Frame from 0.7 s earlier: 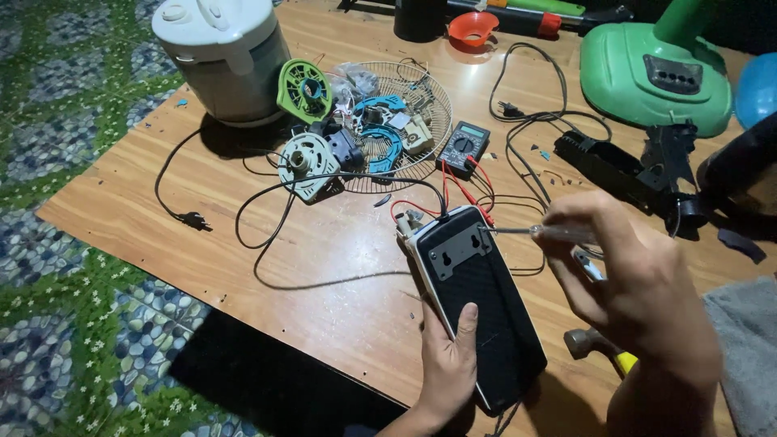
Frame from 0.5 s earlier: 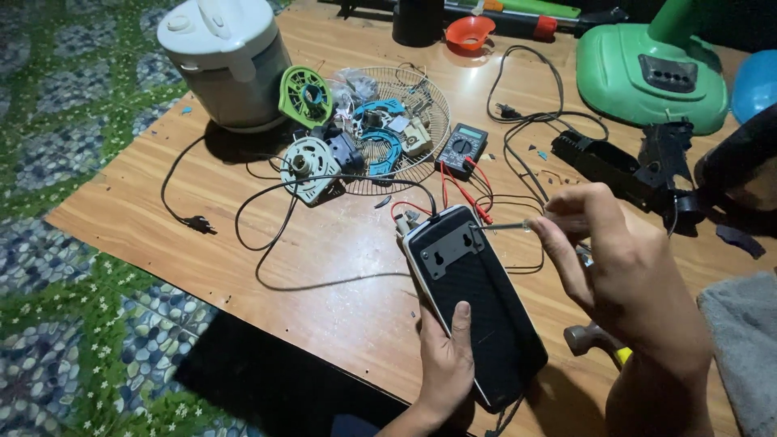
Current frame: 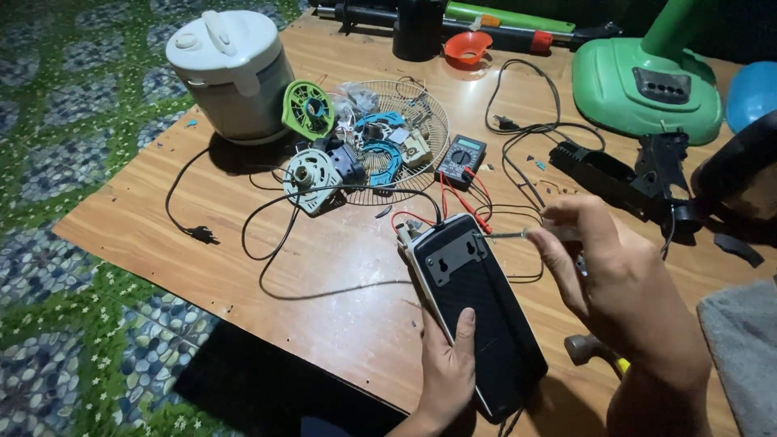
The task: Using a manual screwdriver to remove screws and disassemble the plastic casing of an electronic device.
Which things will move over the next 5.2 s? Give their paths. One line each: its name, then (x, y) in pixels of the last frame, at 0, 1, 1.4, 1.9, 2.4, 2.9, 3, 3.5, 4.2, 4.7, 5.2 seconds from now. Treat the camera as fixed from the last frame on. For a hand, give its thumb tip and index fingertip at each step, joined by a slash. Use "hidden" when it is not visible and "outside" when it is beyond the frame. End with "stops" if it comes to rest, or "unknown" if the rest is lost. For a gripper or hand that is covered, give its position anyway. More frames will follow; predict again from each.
clear-handled screwdriver: (533, 234) (538, 236) (536, 236) (535, 233) (529, 234) (527, 235) (532, 232) (535, 233) (529, 233) (531, 228) (543, 216)
right hand: (536, 241)/(554, 212) (543, 249)/(560, 226) (544, 246)/(558, 228) (542, 253)/(547, 237) (542, 259)/(543, 239) (535, 259)/(541, 233) (534, 246)/(551, 222) (534, 247)/(557, 224) (537, 253)/(543, 223) (530, 237)/(548, 212) (543, 219)/(567, 189)

